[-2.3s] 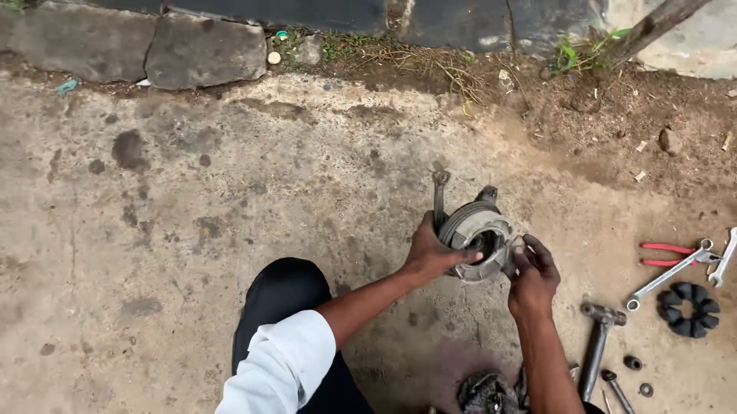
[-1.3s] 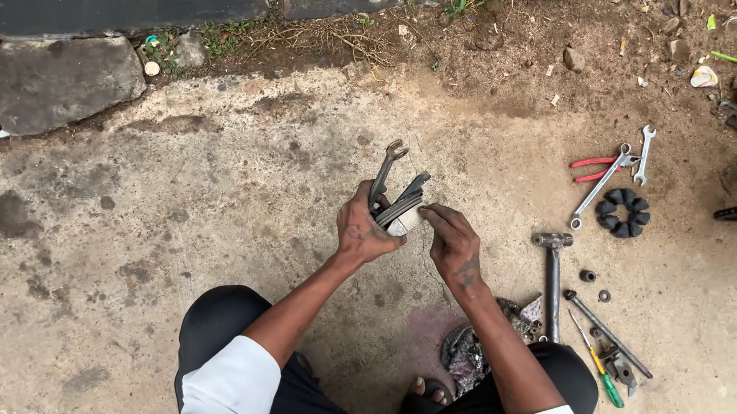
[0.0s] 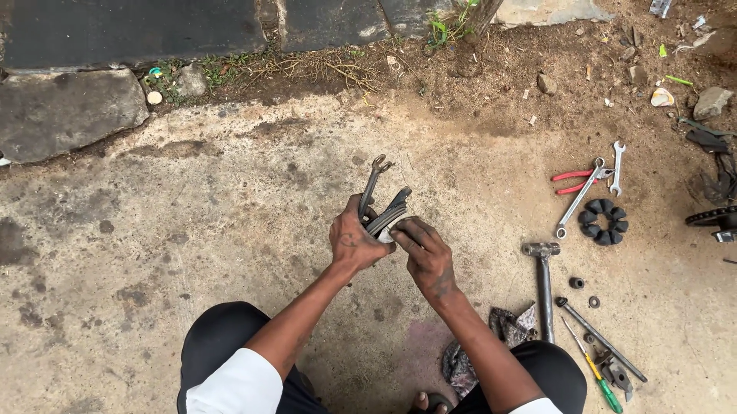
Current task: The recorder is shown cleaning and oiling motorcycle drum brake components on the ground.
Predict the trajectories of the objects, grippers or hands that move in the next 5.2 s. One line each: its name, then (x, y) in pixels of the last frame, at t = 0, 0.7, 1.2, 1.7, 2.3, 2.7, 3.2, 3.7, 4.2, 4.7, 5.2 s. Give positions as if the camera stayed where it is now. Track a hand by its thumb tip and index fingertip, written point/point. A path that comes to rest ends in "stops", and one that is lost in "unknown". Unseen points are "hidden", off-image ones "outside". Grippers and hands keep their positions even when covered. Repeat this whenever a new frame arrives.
small piece of sandpaper: (394, 231) (398, 223) (387, 239) (403, 225) (398, 230) (400, 227) (401, 225) (403, 222) (392, 227) (394, 225) (404, 218)

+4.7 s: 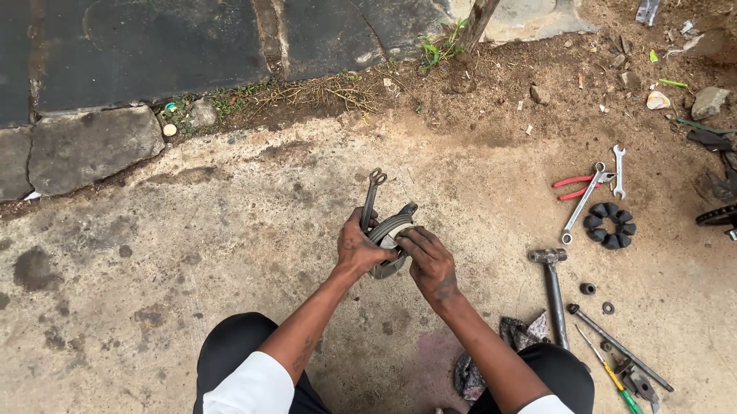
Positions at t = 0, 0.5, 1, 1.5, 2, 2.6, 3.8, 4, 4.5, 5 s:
drum brake plate with shoes and lever: (389, 238) (390, 236) (392, 235) (392, 231) (407, 224) (413, 236) (396, 226) stops
small piece of sandpaper: (400, 237) (408, 229) (412, 226) (406, 231) hidden hidden (415, 228) (401, 240) (411, 228) (418, 224)
left hand: (399, 249)/(375, 215) (398, 251)/(373, 214) (399, 252)/(374, 214) (400, 251)/(378, 215) (406, 240)/(386, 196) (411, 261)/(403, 220) (395, 252)/(386, 220) stops
right hand: (420, 242)/(404, 230) (422, 240)/(407, 229) (424, 243)/(406, 231) (427, 239)/(411, 230) (450, 221)/(433, 217) (420, 249)/(436, 224) (429, 240)/(417, 228) (426, 249)/(402, 236) (424, 244)/(406, 234) (430, 242)/(407, 231)

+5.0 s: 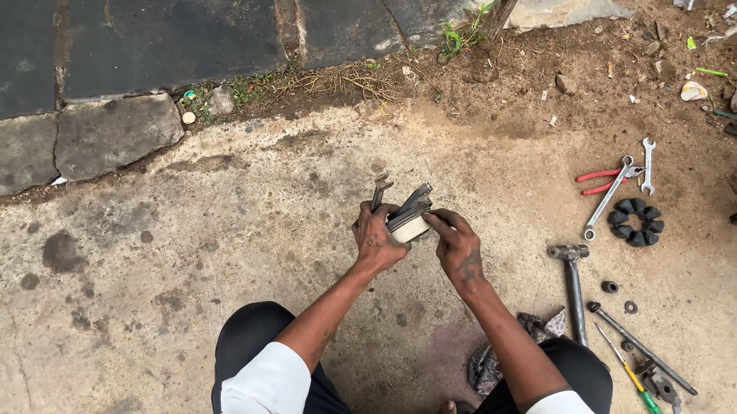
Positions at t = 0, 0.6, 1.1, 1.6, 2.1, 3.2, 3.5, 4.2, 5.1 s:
drum brake plate with shoes and lever: (407, 220) (401, 220) (398, 220) (401, 223) (402, 218) (407, 224) (406, 228) (406, 224) (442, 222)
dirty patterned rag: (495, 360) (495, 360) (495, 360) (495, 360) (495, 360) (495, 360) (495, 360) (495, 360) (470, 323)
small piece of sandpaper: (427, 216) (416, 230) (420, 226) (427, 223) (421, 218) (431, 221) (427, 230) (429, 226) hidden
left hand: (405, 248)/(394, 213) (400, 245)/(389, 210) (397, 248)/(384, 212) (398, 250)/(387, 214) (399, 248)/(388, 214) (404, 249)/(393, 215) (402, 250)/(392, 217) (412, 248)/(392, 214) (398, 190)/(418, 207)
right hand: (440, 235)/(416, 224) (434, 238)/(416, 228) (432, 242)/(413, 230) (435, 238)/(419, 230) (437, 238)/(417, 225) (439, 237)/(420, 227) (441, 246)/(425, 229) (443, 239)/(432, 225) (479, 306)/(493, 292)

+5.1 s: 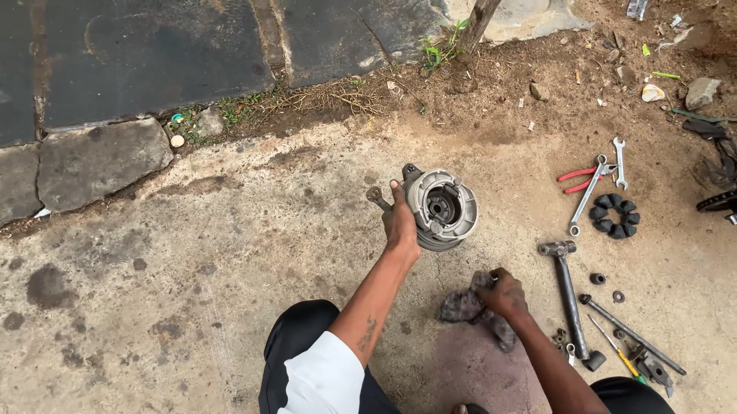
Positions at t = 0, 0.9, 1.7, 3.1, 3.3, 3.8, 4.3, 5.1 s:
drum brake plate with shoes and lever: (439, 210) (421, 220) (410, 211) (394, 197) (370, 186) (406, 206) (415, 208) (404, 206)
dirty patterned rag: (477, 308) (452, 236) (456, 218) (422, 252) (405, 269) (426, 256) (440, 269) (434, 287)
left hand: (395, 184)/(415, 200) (422, 216)/(408, 213) (407, 200)/(394, 201) (364, 179)/(376, 198) (342, 175)/(358, 191) (398, 202)/(390, 201) (409, 186)/(398, 195) (388, 181)/(375, 188)
right hand: (484, 293)/(496, 278) (445, 209)/(447, 202) (480, 195)/(470, 194) (430, 229)/(425, 217) (424, 238)/(427, 227) (421, 221)/(415, 214) (449, 240)/(430, 223) (460, 227)/(443, 215)

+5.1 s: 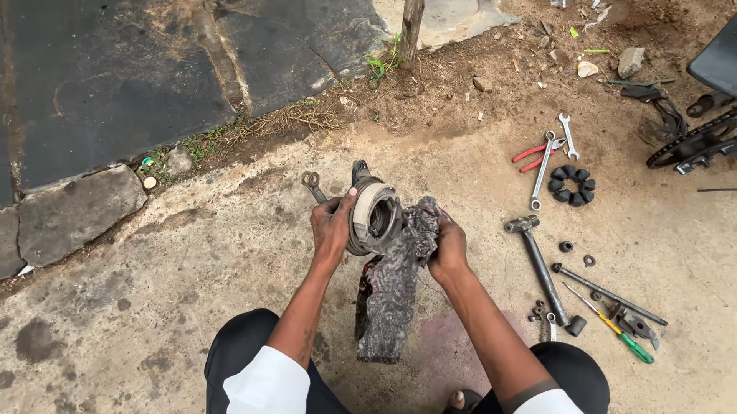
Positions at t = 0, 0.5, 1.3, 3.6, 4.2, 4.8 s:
drum brake plate with shoes and lever: (373, 215) (384, 218) (362, 218) outside outside outside
dirty patterned rag: (394, 282) (391, 262) (398, 268) hidden hidden hidden
left hand: (353, 194)/(344, 203) (377, 204)/(370, 209) (335, 199)/(340, 210) outside unknown
right hand: (427, 226)/(411, 218) (394, 242)/(386, 227) (401, 257)/(402, 242) unknown

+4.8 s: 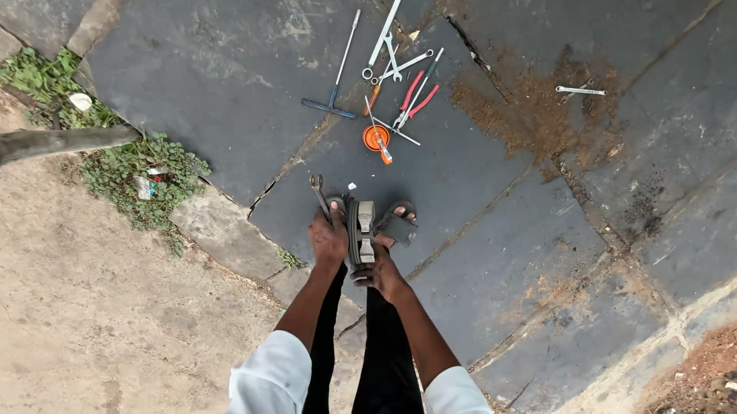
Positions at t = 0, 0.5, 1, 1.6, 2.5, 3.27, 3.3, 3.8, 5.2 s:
drum brake plate with shoes and lever: (359, 233) (372, 215) (469, 170) (489, 217) (474, 222) (485, 206) (484, 207) (482, 212) (483, 214)
orange oil can: (375, 138) (412, 159) (493, 231) (494, 260) (443, 284) (451, 277) (451, 277) (445, 281) (437, 276)
left hand: (335, 203)/(333, 211) (352, 177)/(344, 197) (479, 141)/(461, 148) (525, 200)/(510, 196) (514, 223)/(501, 209) (512, 188)/(499, 186) (512, 190)/(500, 187) (520, 201)/(505, 194) (527, 207)/(504, 202)
right hand: (376, 240)/(360, 253) (408, 191)/(427, 173) (500, 242)/(488, 242) (498, 293)/(484, 288) (455, 299)/(438, 300) (468, 284)/(453, 284) (468, 285)/(453, 284) (461, 290)/(442, 290) (460, 291)/(440, 296)

